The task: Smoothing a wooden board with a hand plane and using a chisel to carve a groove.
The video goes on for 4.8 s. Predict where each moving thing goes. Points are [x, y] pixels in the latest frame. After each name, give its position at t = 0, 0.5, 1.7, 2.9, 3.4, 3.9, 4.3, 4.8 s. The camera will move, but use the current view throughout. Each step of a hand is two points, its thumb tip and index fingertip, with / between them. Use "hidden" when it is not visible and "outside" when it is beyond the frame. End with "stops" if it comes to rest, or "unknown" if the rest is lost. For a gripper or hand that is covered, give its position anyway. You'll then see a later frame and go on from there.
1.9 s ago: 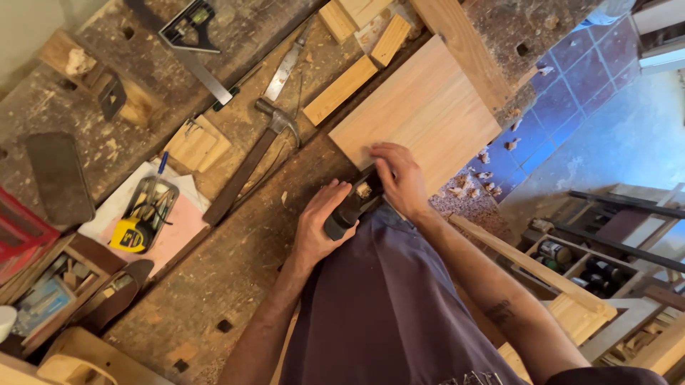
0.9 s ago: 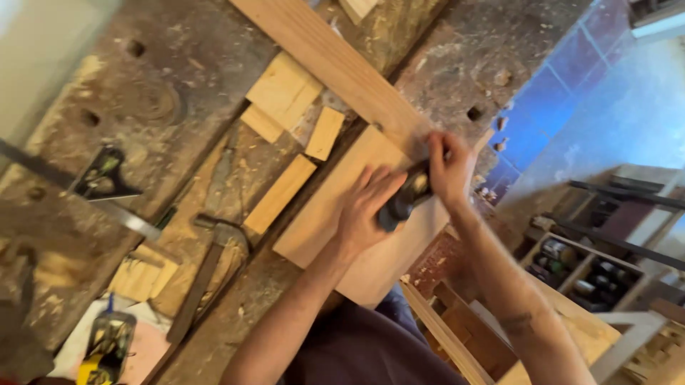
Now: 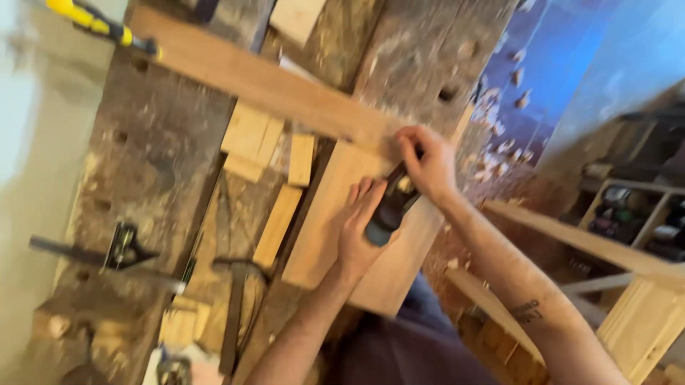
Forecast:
black hand plane: [394, 203] [381, 208] [405, 209] [381, 346] [386, 236] [389, 240] [374, 275] outside
left hand: [397, 224]/[381, 189] [378, 237]/[367, 201] [413, 234]/[400, 192] [388, 348]/[371, 311] [394, 254]/[376, 222] [397, 250]/[377, 216] [387, 290]/[361, 253] outside
right hand: [402, 144]/[397, 145] [407, 152]/[398, 177] [415, 147]/[415, 142] [385, 285]/[384, 283] [390, 174]/[387, 176] [394, 167]/[394, 175] [376, 206]/[375, 204] [422, 280]/[420, 258]

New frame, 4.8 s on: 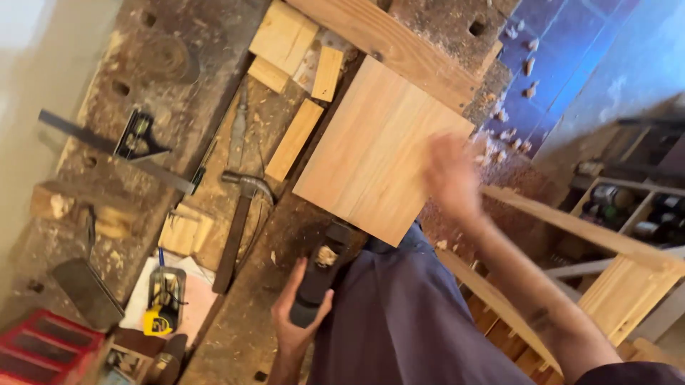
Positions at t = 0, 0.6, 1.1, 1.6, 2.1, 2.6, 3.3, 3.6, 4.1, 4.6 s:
black hand plane: [320, 274] [290, 313] [286, 313] [298, 309] [315, 281] [329, 222] [342, 211] [354, 168] [363, 183] [420, 66]
left hand: [329, 290]/[304, 261] [303, 328]/[274, 307] [299, 329]/[271, 309] [310, 326]/[281, 303] [321, 301]/[297, 269] [340, 234]/[326, 195] [343, 235]/[336, 187] [353, 176]/[347, 142] [372, 205]/[358, 156] [418, 105]/[409, 51]
right hand: [432, 180]/[436, 152] [329, 271]/[317, 237] [364, 233]/[356, 201] [355, 239]/[346, 218] [330, 239]/[325, 234] [346, 171]/[343, 174] [360, 163]/[357, 167] [374, 126]/[367, 129] [384, 132]/[380, 134] [437, 13]/[431, 15]

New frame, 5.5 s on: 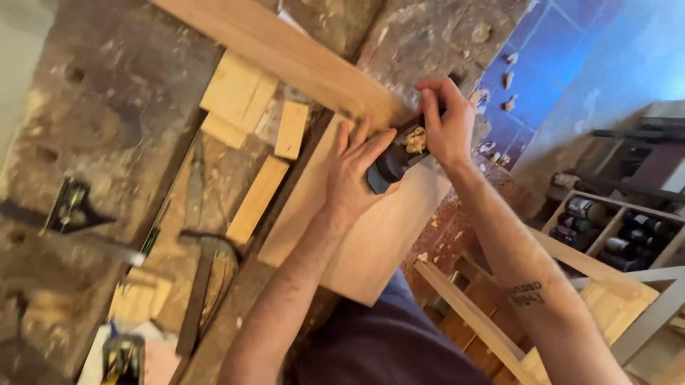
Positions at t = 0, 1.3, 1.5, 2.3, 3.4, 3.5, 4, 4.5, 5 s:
black hand plane: [402, 153] [316, 359] [296, 361] [285, 374] [273, 371] [273, 373] [272, 370] [273, 365] [277, 361]
square pale wooden board: [353, 212] [353, 212] [353, 212] [353, 212] [353, 212] [353, 212] [353, 212] [353, 212] [369, 216]
left hand: [398, 184]/[392, 138] outside outside outside outside outside outside outside outside
right hand: [426, 95]/[417, 97] [561, 306]/[558, 302] [494, 321]/[504, 298] [344, 313]/[333, 278] [337, 308]/[325, 292] [340, 305]/[330, 287] [344, 302]/[341, 277] [378, 326]/[394, 292] [418, 269]/[413, 265]

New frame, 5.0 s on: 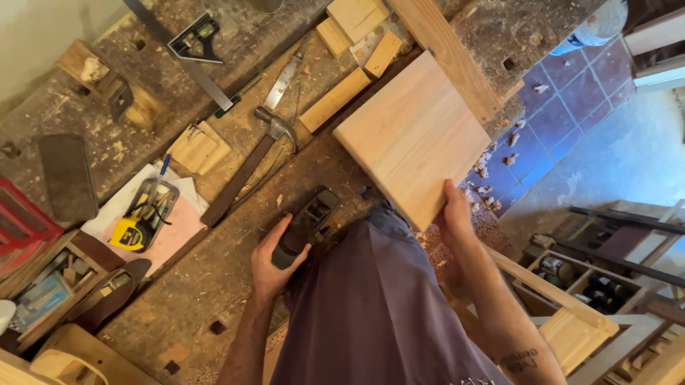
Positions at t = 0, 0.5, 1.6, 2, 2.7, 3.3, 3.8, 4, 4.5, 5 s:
black hand plane: [305, 226] [304, 226] [305, 226] [305, 228] [299, 219] [254, 241] stops
square pale wooden board: [413, 139] [453, 132] [413, 137] [410, 135] [391, 142] stops
steel chisel: [284, 78] [284, 78] [284, 78] [284, 78] [284, 78] [280, 90] [316, 127] [346, 192] stops
left hand: [309, 246]/[290, 215] [310, 247]/[293, 215] [316, 242]/[296, 210] [313, 243]/[293, 213] [295, 241]/[270, 211] [226, 319]/[211, 310] [293, 229]/[285, 209] [342, 220]/[334, 191] [333, 196]/[344, 181] [333, 196]/[343, 188]
right hand: [449, 180]/[440, 186] [499, 163]/[487, 173] [453, 178]/[445, 180] [436, 182]/[432, 186] [388, 160]/[390, 144] [308, 88]/[277, 76] [319, 104]/[322, 115] [338, 205]/[344, 217] [347, 195]/[354, 181] [344, 207]/[353, 194]

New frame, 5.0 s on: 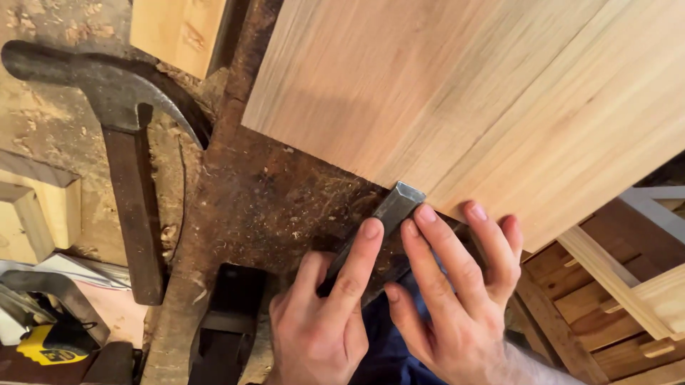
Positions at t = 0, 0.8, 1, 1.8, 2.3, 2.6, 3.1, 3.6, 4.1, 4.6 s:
steel chisel: [377, 225] [385, 213] [386, 209] [406, 176] [405, 176] [424, 153] [430, 159] [427, 164] [445, 145] [461, 127]
left hand: [349, 276]/[373, 232] [357, 261]/[380, 218] [356, 254]/[379, 216] [366, 221]/[403, 176] [379, 222]/[406, 175] [377, 202]/[424, 155] [409, 209]/[435, 159] [403, 224]/[430, 166] [413, 207]/[448, 146] [413, 193]/[467, 125]
right hand: [391, 286]/[409, 232] [390, 280]/[412, 222] [386, 281]/[412, 220] [384, 268]/[412, 206] [397, 266]/[420, 209] [405, 265]/[431, 199] [433, 253]/[451, 199] [441, 249]/[461, 195] [447, 249]/[466, 189] [459, 243]/[478, 176]

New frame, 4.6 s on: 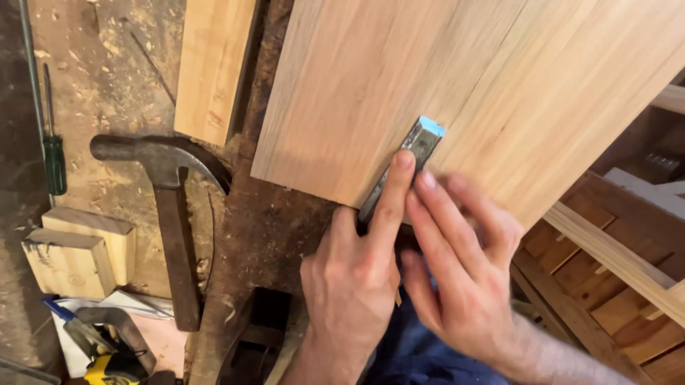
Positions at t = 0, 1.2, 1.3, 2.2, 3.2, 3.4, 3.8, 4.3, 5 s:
steel chisel: [405, 166] [410, 160] [414, 163] [436, 139] [450, 127] [465, 98] [462, 114] [486, 71] [504, 46]
left hand: [380, 216]/[405, 165] [370, 228]/[389, 187] [385, 231]/[394, 193] [403, 211]/[411, 168] [408, 194]/[427, 144] [434, 176]/[447, 121] [425, 187]/[446, 133] [460, 145]/[475, 91] [482, 115]/[495, 61]
right hand: [410, 250]/[415, 200] [436, 214]/[425, 173] [435, 220]/[428, 177] [454, 211]/[447, 168] [468, 202]/[472, 152] [474, 199]/[471, 151] [478, 197]/[479, 146] [485, 195]/[485, 142] [496, 202]/[489, 146]

